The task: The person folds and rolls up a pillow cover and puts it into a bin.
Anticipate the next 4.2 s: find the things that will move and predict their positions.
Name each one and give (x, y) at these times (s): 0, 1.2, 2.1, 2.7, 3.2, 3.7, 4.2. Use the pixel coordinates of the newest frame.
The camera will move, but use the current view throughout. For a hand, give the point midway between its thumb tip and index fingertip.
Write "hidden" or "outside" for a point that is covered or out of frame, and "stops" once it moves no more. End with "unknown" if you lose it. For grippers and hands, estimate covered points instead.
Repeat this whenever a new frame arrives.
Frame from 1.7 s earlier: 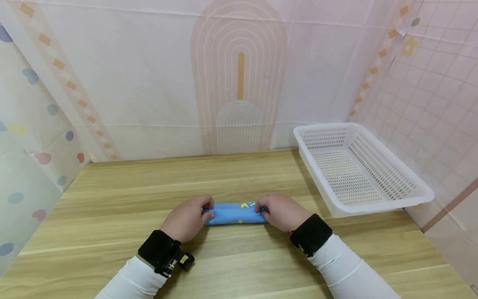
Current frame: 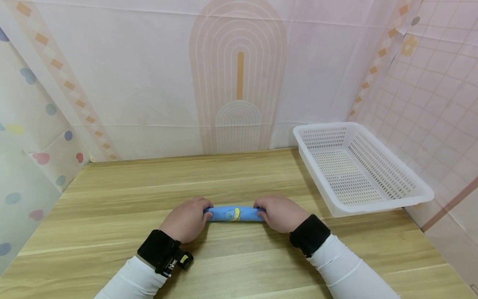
left hand: (201, 211) (210, 208) (211, 212) (200, 197) (191, 190) unknown
right hand: (245, 213) (244, 217) (226, 211) (224, 211) (228, 210) (229, 209) unknown

